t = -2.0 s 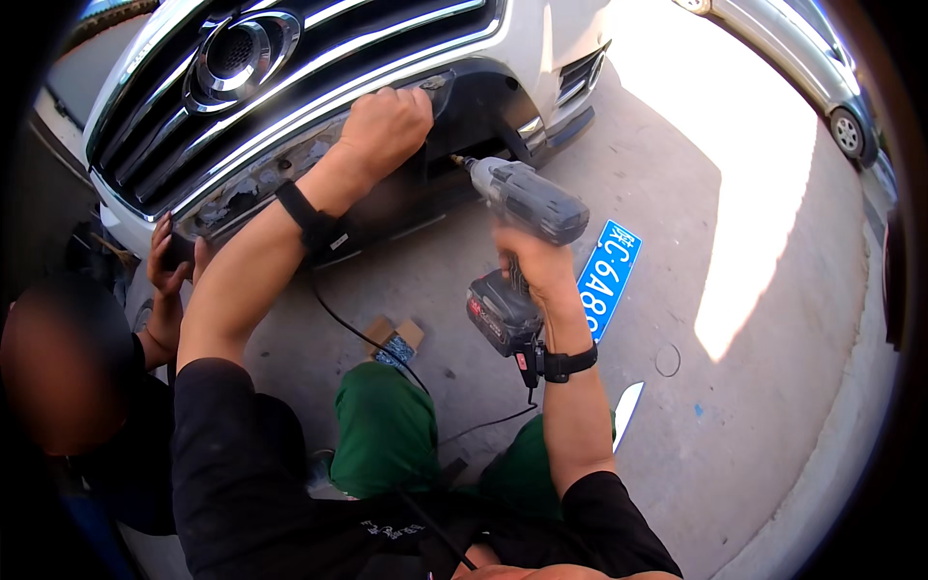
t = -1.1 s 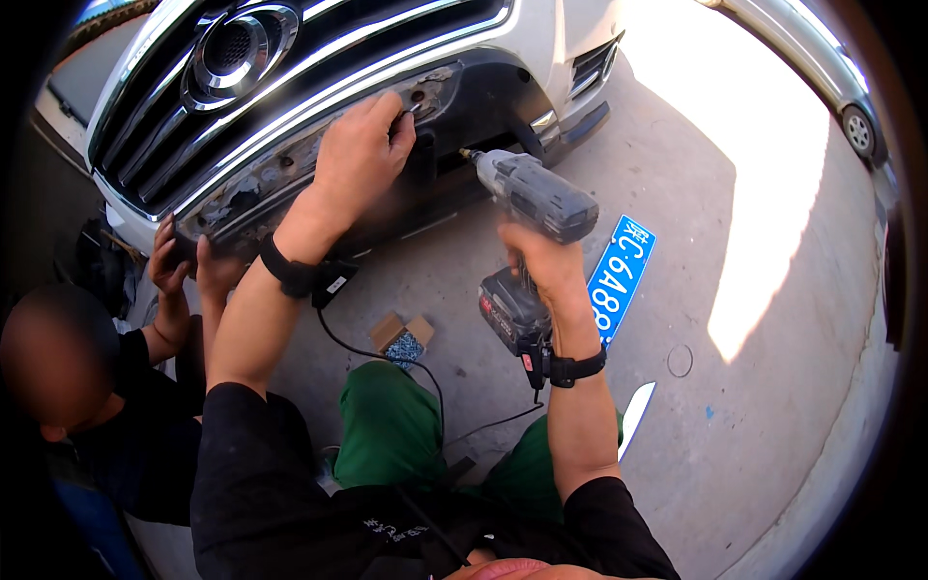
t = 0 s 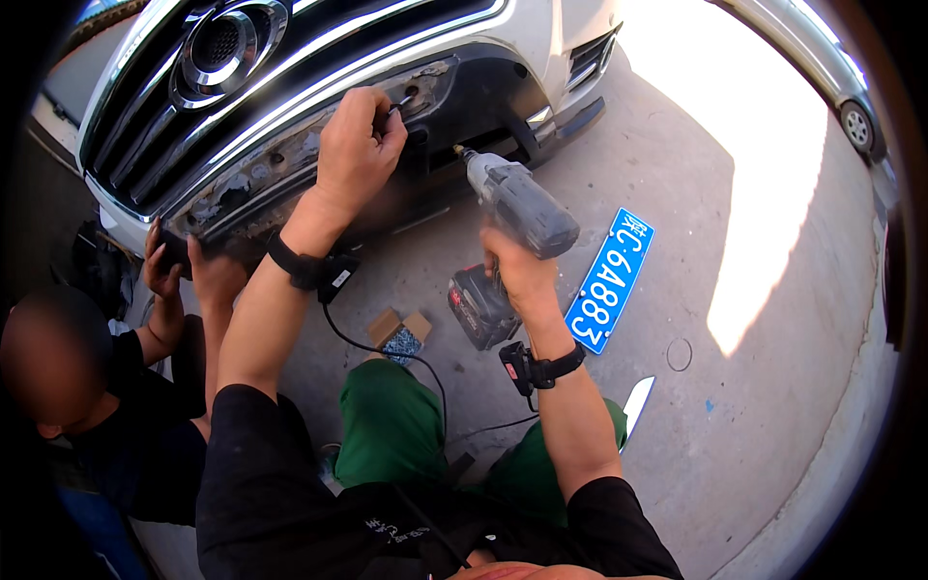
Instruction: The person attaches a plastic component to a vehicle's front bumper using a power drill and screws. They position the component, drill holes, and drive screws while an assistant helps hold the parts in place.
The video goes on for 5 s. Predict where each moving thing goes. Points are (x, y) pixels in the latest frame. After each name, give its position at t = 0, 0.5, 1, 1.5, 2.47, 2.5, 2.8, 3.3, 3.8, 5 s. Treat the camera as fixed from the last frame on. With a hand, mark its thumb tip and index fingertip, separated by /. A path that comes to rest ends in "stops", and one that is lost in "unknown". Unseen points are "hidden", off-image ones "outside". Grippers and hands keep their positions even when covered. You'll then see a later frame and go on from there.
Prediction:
gray cordless impact driver: (519, 220) (533, 191) (537, 225) (539, 227) (560, 224) (558, 225) (529, 226) (518, 227) (546, 220) (556, 213)
long metal screw: (400, 104) (401, 101) (400, 96) (421, 179) (467, 165) (468, 165) (466, 164) (473, 159) (503, 167) (477, 152)
left hand: (396, 112)/(390, 104) (394, 118)/(388, 109) (393, 110)/(389, 104) (407, 180)/(419, 160) (455, 171)/(455, 153) (455, 171)/(454, 151) (451, 168)/(458, 159) (460, 163)/(472, 150) (489, 161)/(506, 161) (468, 164)/(471, 153)
right hand: (486, 231)/(488, 223) (502, 214)/(505, 200) (525, 245)/(528, 230) (528, 241)/(533, 236) (569, 216)/(580, 204) (568, 217)/(581, 202) (549, 231)/(559, 208) (557, 220)/(568, 194) (580, 208)/(588, 188) (563, 209)/(573, 189)

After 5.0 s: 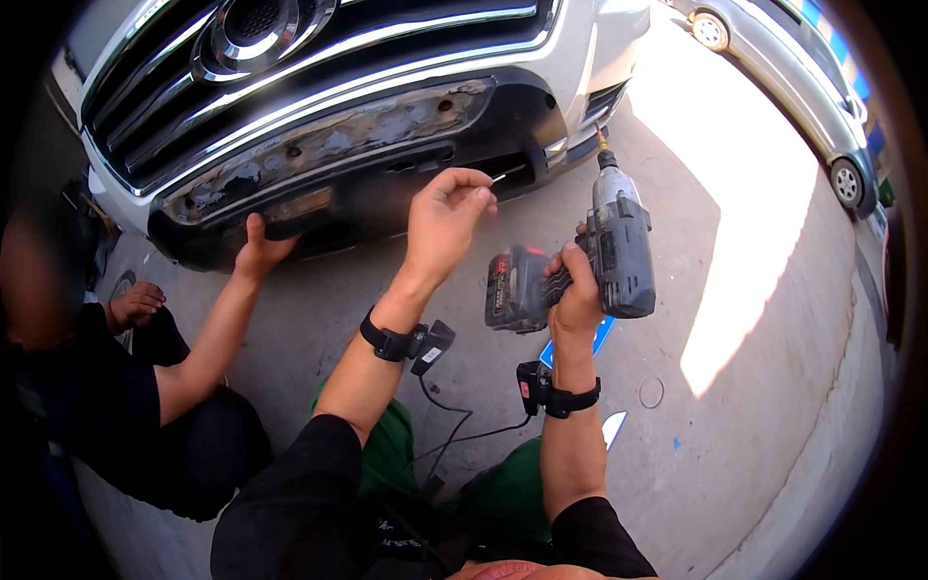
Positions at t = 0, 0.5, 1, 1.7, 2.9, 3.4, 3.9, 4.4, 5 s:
gray cordless impact driver: (612, 258) (579, 265) (547, 266) (559, 265) (487, 325) (478, 338) stops
long metal screw: (496, 180) (453, 193) (471, 183) (472, 183) (472, 180) (462, 177) (479, 180) (521, 233) (407, 143)
left hand: (486, 190)/(490, 180) (454, 183)/(466, 176) (469, 159)/(467, 180) (477, 159)/(471, 175) (472, 158)/(469, 176) (459, 154)/(478, 157) (477, 154)/(504, 161) (514, 235)/(528, 234) (403, 151)/(405, 135)
right hand: (572, 247)/(584, 229) (557, 262)/(567, 262) (535, 270)/(545, 261) (549, 268)/(558, 256) (484, 348)/(497, 342) (498, 201)/(484, 211) (448, 174)/(475, 187) (476, 173)/(480, 200) (470, 167)/(477, 195)

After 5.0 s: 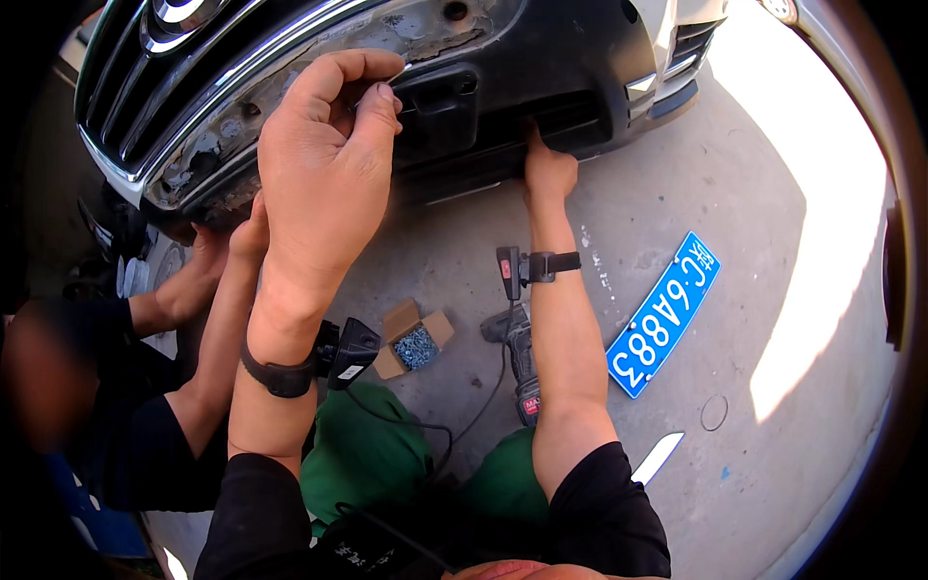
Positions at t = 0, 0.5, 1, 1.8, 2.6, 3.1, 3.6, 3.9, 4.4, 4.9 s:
long metal screw: (397, 75) (438, 17) (451, 2) (463, 11) (458, 26) (414, 23) outside (431, 15) (443, 23) (450, 32)
left hand: (390, 87)/(396, 64) (431, 21)/outside (448, 1)/outside (452, 14)/outside (466, 29)/(484, 7) (444, 29)/outside outside (420, 30)/outside (441, 45)/(441, 22) (451, 37)/(452, 19)

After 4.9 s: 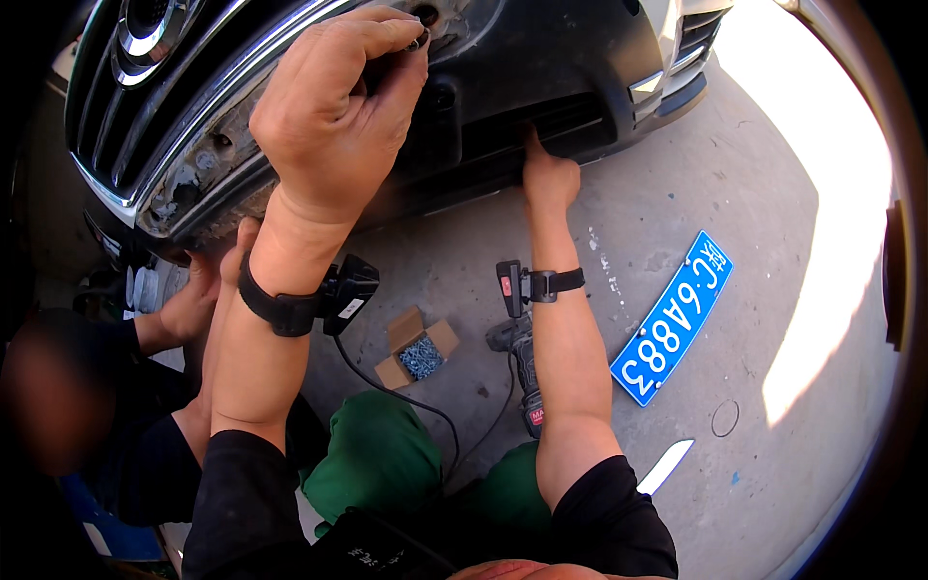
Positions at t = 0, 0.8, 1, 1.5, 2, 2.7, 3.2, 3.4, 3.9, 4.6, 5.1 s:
gray cordless impact driver: (523, 362) (523, 362) (523, 362) (523, 362) (523, 362) (599, 315) (628, 431) (602, 443) (609, 438) (628, 443) (602, 468)
long metal screw: (418, 41) (416, 20) (418, 23) (433, 29) (441, 28) (453, 28) (462, 43) (466, 44) (463, 41) (398, 15) (412, 11)
left hand: (421, 46)/(417, 25) (426, 37)/(420, 8) (428, 35)/(423, 11) (427, 37)/(421, 18) (432, 10)/(422, 7) (448, 27)/(440, 8) (439, 53)/(431, 33) (445, 55)/(434, 34) (454, 53)/(437, 37) (366, 79)/(354, 5) (370, 73)/(365, 12)
right hand: (525, 123)/(535, 163) (525, 123)/(538, 158) (525, 125)/(537, 167) (538, 146)/(539, 167) (533, 360)/(564, 351) (572, 338)/(587, 321) (548, 446)/(610, 385) (530, 449)/(584, 385) (549, 433)/(633, 365) (556, 442)/(655, 377) (506, 466)/(601, 401)

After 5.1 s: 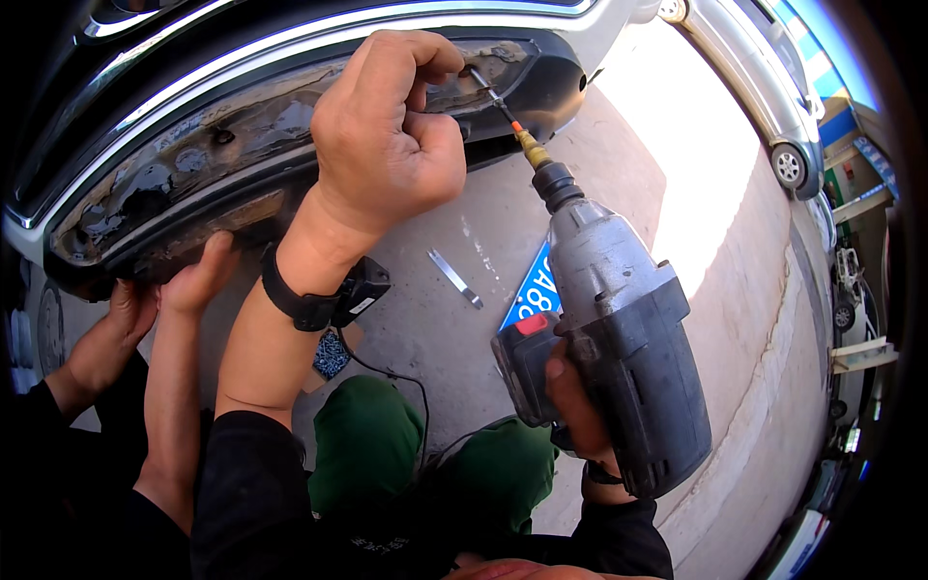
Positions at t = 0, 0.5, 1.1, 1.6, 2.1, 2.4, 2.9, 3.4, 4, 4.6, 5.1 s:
gray cordless impact driver: (618, 333) (599, 338) (604, 338) (603, 339) (606, 336) (605, 338) (602, 340) (604, 341) (594, 327) (590, 306) (588, 297)
right hand: (538, 378)/(575, 324) (537, 363)/(573, 321) (530, 363)/(554, 333) (532, 361)/(560, 322) (535, 371)/(568, 321) (511, 385)/(547, 320) (525, 373)/(549, 332) (533, 366)/(550, 337) (525, 356)/(547, 319) (505, 348)/(528, 296) (527, 324)/(543, 294)

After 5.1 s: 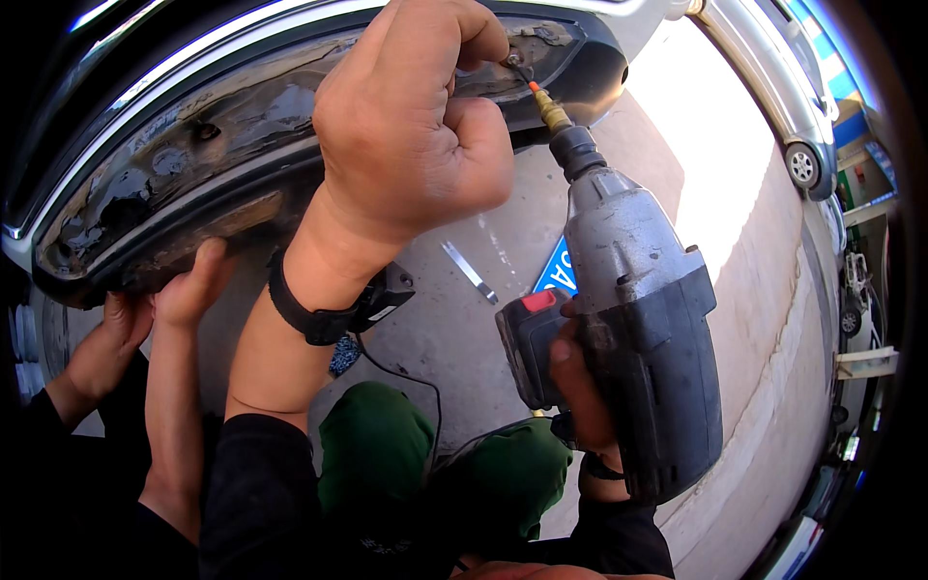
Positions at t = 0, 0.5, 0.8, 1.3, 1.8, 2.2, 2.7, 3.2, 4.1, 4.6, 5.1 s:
gray cordless impact driver: (632, 316) (624, 319) (621, 314) (609, 321) (625, 347) (567, 311) (494, 281) (471, 289) (416, 324) (421, 331) (421, 331)
left hand: (438, 83)/(489, 45) (438, 80)/(491, 44) (440, 82)/(489, 51) (438, 96)/(476, 60) (426, 162)/(455, 143) (395, 167)/(406, 179) (381, 178)/(395, 191) (363, 251)/(367, 255) (344, 252)/(350, 255) (330, 248)/(335, 250) (309, 244)/(313, 246)
right hand: (564, 342)/(581, 308) (546, 342)/(578, 298) (532, 353)/(559, 296) (521, 354)/(535, 304) (565, 318)/(577, 296) (523, 281)/(533, 277) (467, 269)/(475, 260) (462, 297)/(477, 288) (420, 304)/(430, 295) (477, 220)/(474, 226) (459, 297)/(463, 296)

